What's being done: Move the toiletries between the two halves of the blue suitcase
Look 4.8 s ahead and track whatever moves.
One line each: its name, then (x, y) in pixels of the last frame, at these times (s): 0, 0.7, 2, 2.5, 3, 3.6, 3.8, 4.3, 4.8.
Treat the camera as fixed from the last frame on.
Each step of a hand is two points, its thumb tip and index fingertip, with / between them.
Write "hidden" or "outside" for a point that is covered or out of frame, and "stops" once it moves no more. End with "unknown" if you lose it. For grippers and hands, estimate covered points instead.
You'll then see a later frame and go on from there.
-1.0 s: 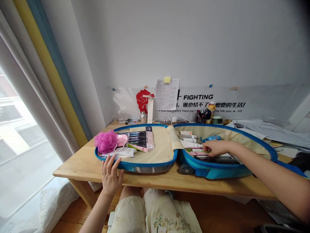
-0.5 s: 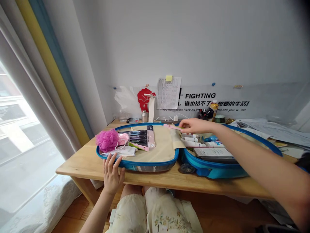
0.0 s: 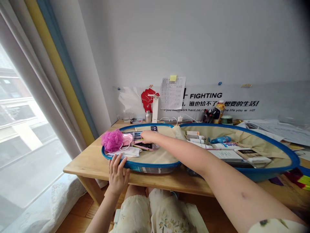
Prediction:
slim green packet: hidden hidden (209, 147) (206, 143) (156, 131) (141, 141) stops
right hand: (141, 144)/(142, 139) (144, 147)/(144, 142) (207, 141)/(208, 140) (213, 134)/(215, 137) (164, 128)/(165, 128) (146, 137)/(147, 134) (155, 130)/(156, 129) (197, 134)/(196, 134) (215, 146)/(216, 146)

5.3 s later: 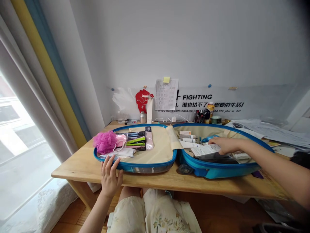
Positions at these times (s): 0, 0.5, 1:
flat white box: (206, 151) (183, 131) (135, 125)
right hand: (222, 152)/(209, 148) (197, 128)/(190, 124) (141, 129)/(139, 121)

